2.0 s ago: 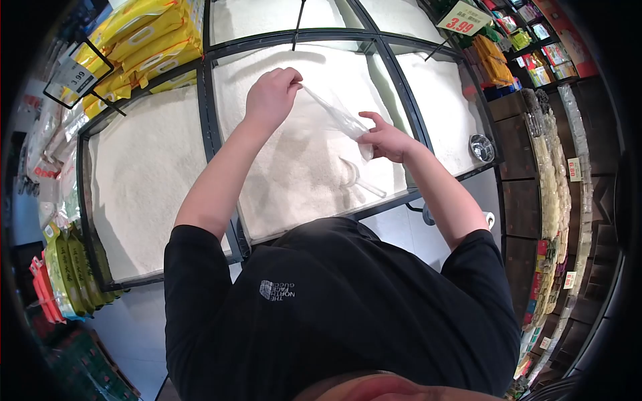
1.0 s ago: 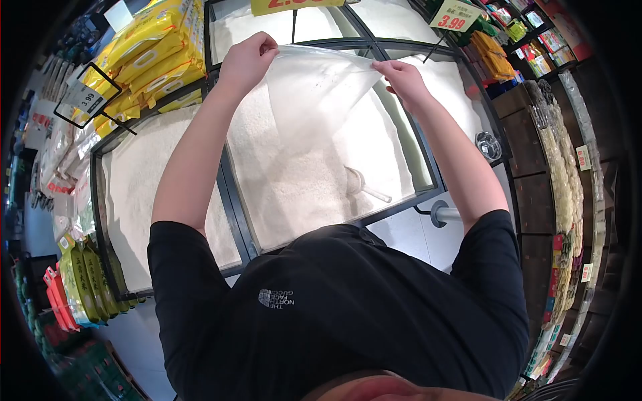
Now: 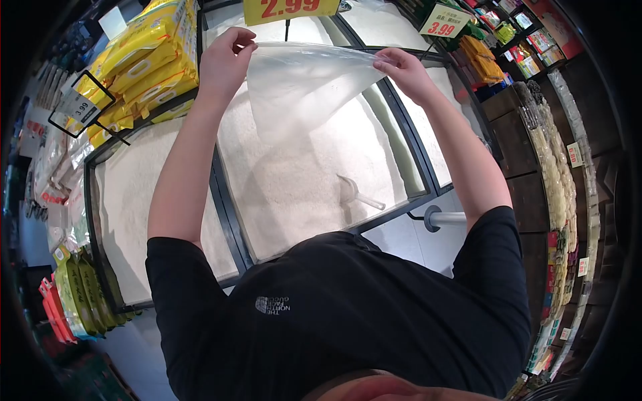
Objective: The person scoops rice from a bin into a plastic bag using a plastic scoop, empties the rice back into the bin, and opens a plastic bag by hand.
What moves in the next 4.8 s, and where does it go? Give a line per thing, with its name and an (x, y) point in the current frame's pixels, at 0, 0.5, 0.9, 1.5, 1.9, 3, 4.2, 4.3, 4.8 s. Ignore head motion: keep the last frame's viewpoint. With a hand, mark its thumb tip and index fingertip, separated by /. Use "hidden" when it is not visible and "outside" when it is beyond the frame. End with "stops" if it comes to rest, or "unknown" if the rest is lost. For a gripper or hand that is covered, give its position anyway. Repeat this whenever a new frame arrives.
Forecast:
clear plastic bag: (301, 82) (303, 88) (302, 93) (299, 87) (290, 91) (278, 154) (284, 220) (282, 224) (289, 228)
left hand: (253, 43)/(252, 36) (248, 41)/(249, 32) (253, 50)/(249, 39) (225, 54)/(224, 47) (247, 86)/(235, 73) (238, 156)/(232, 152) (266, 260)/(245, 242) (265, 266)/(246, 247) (272, 256)/(274, 251)
right hand: (374, 62)/(375, 63) (361, 71)/(369, 61) (368, 69)/(369, 51) (376, 54)/(370, 47) (367, 46)/(360, 45) (327, 154)/(327, 157) (350, 220)/(351, 230) (361, 219)/(358, 232) (376, 240)/(377, 246)

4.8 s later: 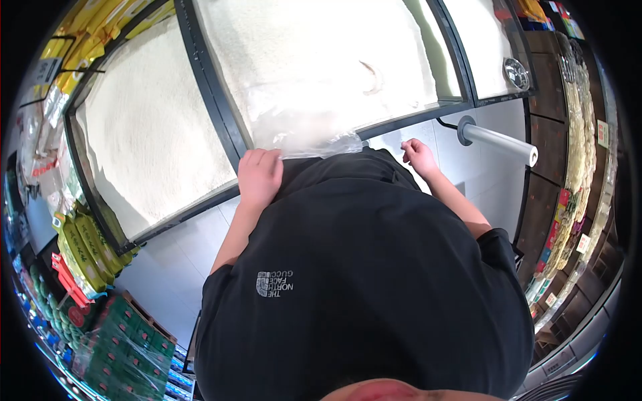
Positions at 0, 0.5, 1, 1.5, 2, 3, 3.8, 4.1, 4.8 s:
clear plastic bag: (299, 122) (298, 111) (421, 42) outside (279, 7) (241, 87) (250, 75) (258, 74) (277, 86)
clear plastic scoop: (371, 78) (371, 78) (371, 78) hidden hidden (373, 83) (418, 75) (402, 67) (404, 76)
left hand: (277, 160)/(279, 153) (240, 93)/(232, 87) outside unknown
right hand: (404, 143)/(404, 150) (425, 170)/(424, 174) (390, 145)/(383, 131) (413, 43)/(393, 35) (410, 63)/(400, 60) (386, 103)/(397, 100) (453, 98)/(461, 92) (433, 95)/(437, 102) (428, 112)/(429, 112)

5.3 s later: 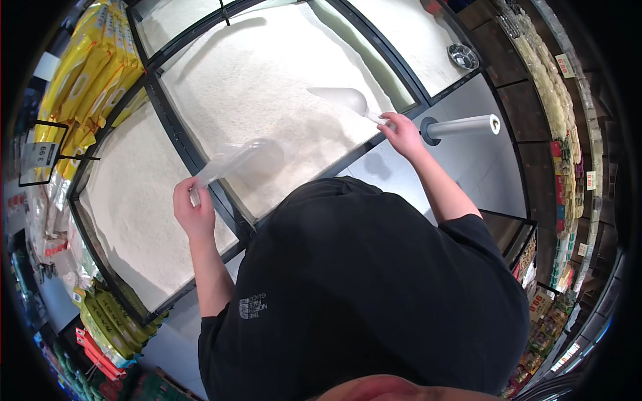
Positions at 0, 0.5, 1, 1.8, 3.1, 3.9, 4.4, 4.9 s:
clear plastic bag: (243, 162) (242, 173) (234, 175) hidden hidden (545, 175) (535, 141) (505, 95)
clear plastic scoop: (343, 100) (356, 89) (345, 112) (337, 128) (498, 75) (576, 159) (548, 97) (534, 58)
left hand: (198, 186)/(196, 181) (200, 181)/(196, 173) (198, 177)/(174, 159) unknown
right hand: (379, 126)/(384, 115) (384, 126)/(381, 126) (371, 146)/(377, 140) (358, 158)/(360, 157) (498, 158)/(498, 136) (555, 206)/(563, 177) (543, 139)/(544, 120) (534, 93)/(531, 78)

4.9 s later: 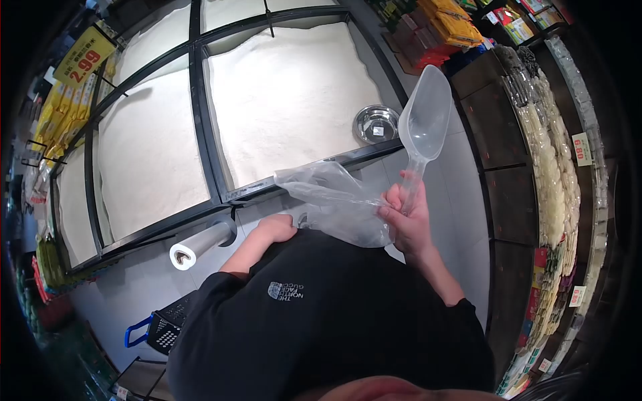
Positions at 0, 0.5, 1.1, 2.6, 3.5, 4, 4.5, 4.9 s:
clear plastic bag: (336, 204) (353, 136) (317, 135) (291, 125) (283, 115) (308, 121) (335, 117) (335, 107)
clear plastic scoop: (424, 118) (374, 55) (340, 87) (355, 122) (343, 126) (349, 108) (345, 105) (330, 102)
left hand: (294, 229)/(287, 228) (345, 113)/(347, 121) (284, 145)/(284, 145) (245, 119)/(248, 124) (246, 102)/(243, 104) (283, 92)/(277, 93) (318, 83)/(313, 84) (320, 84)/(315, 86)
right hand: (379, 211)/(399, 172) (371, 137)/(371, 107) (352, 133)/(350, 120) (375, 126)/(381, 123) (371, 135)/(370, 131) (382, 126)/(380, 124) (382, 117)/(377, 114) (348, 103)/(344, 102)

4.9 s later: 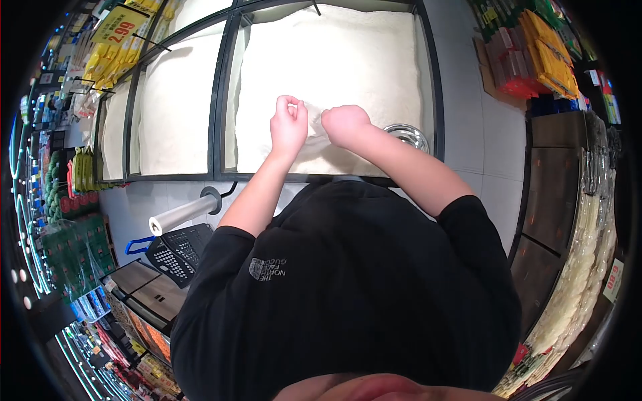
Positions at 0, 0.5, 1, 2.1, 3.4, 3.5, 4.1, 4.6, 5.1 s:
clear plastic bag: (313, 135) (299, 147) (301, 144) (315, 135) (310, 138) (312, 137) (319, 137) (320, 133) (308, 142)
clear plastic scoop: (317, 124) (333, 132) (369, 128) (365, 122) (371, 116) (356, 111) (359, 104) (361, 110) (309, 135)
left hand: (303, 104)/(297, 106) (277, 118)/(274, 121) (278, 126)/(275, 131) (294, 114)/(295, 126) (292, 128)/(291, 139) (293, 132)/(291, 140) (292, 125)/(291, 123) (297, 112)/(290, 116) (292, 113)/(290, 118)
right hand: (338, 131)/(337, 126) (367, 149)/(373, 142) (383, 138)/(393, 141) (397, 139)/(405, 150) (385, 127)/(396, 128) (367, 120)/(378, 121) (379, 122)/(385, 124) (393, 126)/(405, 132) (320, 140)/(328, 133)

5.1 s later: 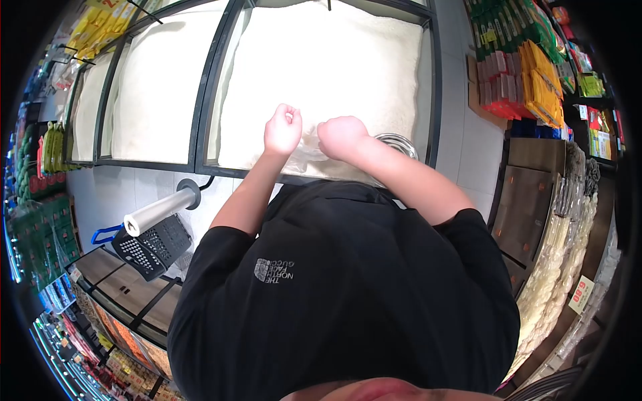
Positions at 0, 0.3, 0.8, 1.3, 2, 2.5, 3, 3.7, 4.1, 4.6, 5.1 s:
clear plastic bag: (309, 145) (299, 144) (295, 138) (303, 139) (306, 138) (295, 140) (307, 135) (319, 127) (311, 130) stops
clear plastic scoop: (313, 138) (330, 132) (364, 116) (349, 115) (340, 119) (305, 131) (373, 115) (355, 109) (362, 106) (328, 122) (323, 120)
left hand: (297, 111)/(293, 116) (284, 114)/(284, 118) (278, 115)/(274, 120) (277, 113)/(274, 118) (285, 104)/(281, 105) (294, 119)/(290, 119) (288, 114)/(285, 115) (289, 110)/(288, 119) (287, 104)/(287, 109) (289, 103)/(291, 106) (291, 101)/(292, 104)
right hand: (324, 145)/(332, 139) (360, 147)/(369, 140) (377, 127)/(386, 135) (363, 126)/(368, 139) (377, 132)/(388, 145) (315, 136)/(332, 133) (398, 133)/(407, 143) (369, 127)/(376, 128) (390, 126)/(397, 129) (365, 127)/(370, 123) (356, 128)/(366, 120)

